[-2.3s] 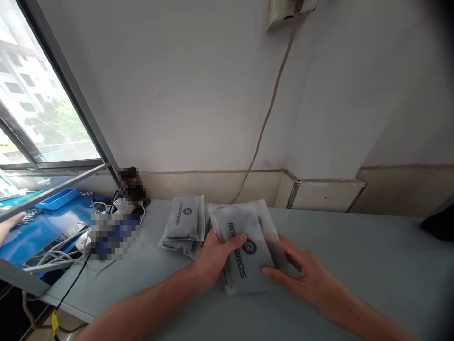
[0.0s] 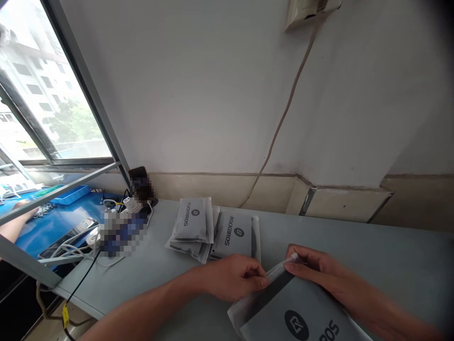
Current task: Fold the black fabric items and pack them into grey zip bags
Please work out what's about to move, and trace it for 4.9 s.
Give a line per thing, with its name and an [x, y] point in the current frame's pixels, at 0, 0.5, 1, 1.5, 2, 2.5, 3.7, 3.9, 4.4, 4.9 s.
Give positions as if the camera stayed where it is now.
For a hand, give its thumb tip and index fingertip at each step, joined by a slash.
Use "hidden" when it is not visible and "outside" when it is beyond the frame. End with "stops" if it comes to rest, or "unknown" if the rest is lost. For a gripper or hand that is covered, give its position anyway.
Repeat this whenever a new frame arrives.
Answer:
grey ROCKBROS zip bag: [294, 313] [288, 306] [288, 315] [295, 315] [308, 272] [285, 249] [272, 245] [265, 244] [245, 243] [248, 243]
left hand: [270, 282]/[267, 290] [272, 277]/[265, 279] [272, 267]/[266, 276] [275, 266]/[267, 278] [253, 235]/[247, 251] [252, 234]/[246, 227] [259, 244]/[242, 217] [252, 242]/[244, 219] [237, 240]/[239, 234] [253, 244]/[250, 226]
right hand: [283, 264]/[300, 277] [279, 263]/[285, 275] [274, 278]/[286, 286] [278, 267]/[286, 279] [324, 226]/[325, 231] [317, 227]/[317, 233] [282, 243]/[272, 235] [272, 243]/[265, 234] [252, 233]/[269, 252] [261, 234]/[262, 239]

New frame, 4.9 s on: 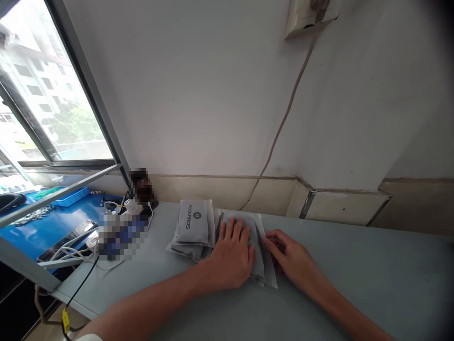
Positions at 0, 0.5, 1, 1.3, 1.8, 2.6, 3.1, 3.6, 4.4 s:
grey ROCKBROS zip bag: [250, 246] [248, 248] [251, 251] [260, 255] [258, 258] [259, 257] [258, 258] [258, 255] [258, 252]
left hand: [255, 247]/[252, 228] [259, 254]/[254, 230] [262, 258]/[258, 233] [264, 257]/[258, 237] [258, 252]/[249, 229] [259, 254]/[248, 229] [258, 253]/[251, 230] [255, 247]/[247, 228] [253, 243]/[242, 225]
right hand: [263, 237]/[264, 242] [264, 236]/[265, 235] [263, 238]/[263, 237] [267, 238]/[265, 235] [260, 247]/[253, 229] [258, 250]/[253, 229] [258, 249]/[253, 228] [268, 238]/[269, 241] [264, 234]/[261, 231]

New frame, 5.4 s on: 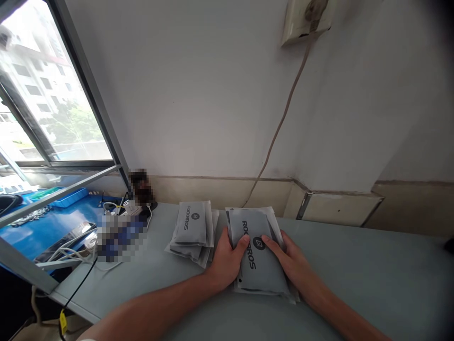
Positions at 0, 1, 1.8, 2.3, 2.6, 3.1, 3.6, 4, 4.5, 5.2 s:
left hand: [247, 234]/[244, 231] [248, 234]/[248, 228] [248, 234]/[251, 231] [248, 234]/[250, 230] [248, 234]/[250, 230] [247, 235]/[251, 233] [248, 235]/[249, 231] [248, 235]/[252, 235] [248, 235]/[252, 237] [241, 229]/[248, 225]

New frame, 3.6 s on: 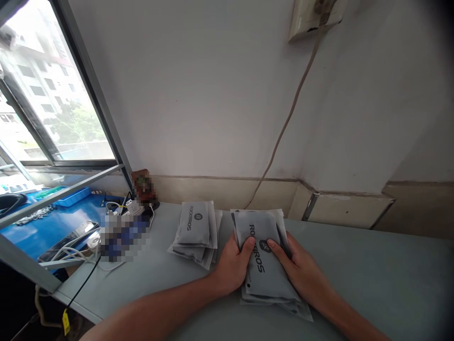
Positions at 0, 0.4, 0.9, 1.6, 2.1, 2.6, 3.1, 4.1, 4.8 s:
grey ROCKBROS zip bag: [265, 256] [266, 254] [266, 255] [269, 260] [270, 266] [273, 260] [273, 258] [263, 260] [257, 251]
stack of grey zip bags: [195, 233] [195, 233] [195, 233] [195, 233] [195, 233] [195, 233] [198, 234] [258, 272] [256, 213]
left hand: [253, 236]/[254, 232] [254, 236]/[257, 236] [253, 237]/[256, 239] [246, 231]/[252, 226] [249, 231]/[254, 232] [253, 224]/[251, 227] [196, 214]/[193, 207] [257, 246]/[236, 226] [252, 255]/[235, 215]
right hand: [270, 239]/[265, 235] [270, 237]/[265, 234] [270, 237]/[265, 235] [271, 234]/[266, 233] [268, 239]/[264, 237] [272, 235]/[271, 249] [272, 235]/[273, 248] [269, 233]/[265, 234] [265, 245]/[259, 225]

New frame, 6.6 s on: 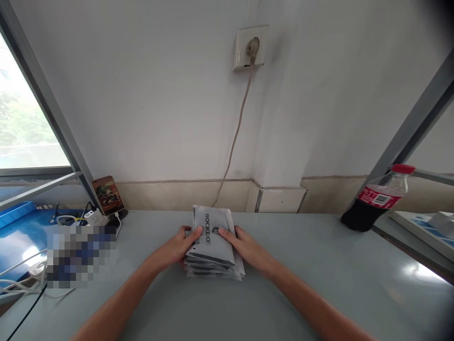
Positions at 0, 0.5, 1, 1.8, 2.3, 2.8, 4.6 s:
left hand: [200, 229]/[197, 230] [209, 244]/[213, 222] [210, 274]/[202, 218] [208, 246]/[195, 213] [201, 224]/[196, 217] [199, 224]/[194, 218] unknown
right hand: [221, 227]/[220, 229] [216, 241]/[212, 218] [214, 261]/[217, 218] [227, 227]/[227, 216] [222, 228]/[219, 233] [223, 226]/[225, 223] [224, 230]/[224, 232]

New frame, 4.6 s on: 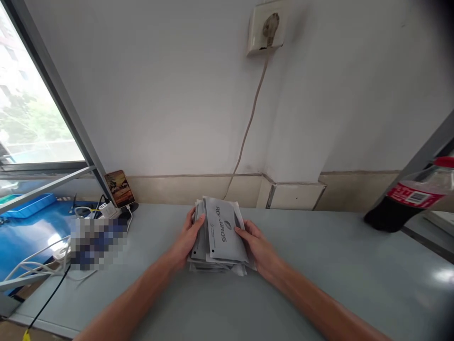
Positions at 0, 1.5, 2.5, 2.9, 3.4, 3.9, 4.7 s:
grey ROCKBROS zip bag: [227, 231] [239, 233] [227, 232] stops
grey ROCKBROS zip bag: hidden [172, 222] [174, 224] [172, 223] [173, 216] [216, 237] [244, 277]
right hand: [235, 225]/[235, 227] [248, 225]/[247, 220] [242, 226]/[240, 219] [243, 228]/[241, 220] [240, 226]/[238, 219] [233, 225]/[225, 229] [240, 221]/[240, 230]

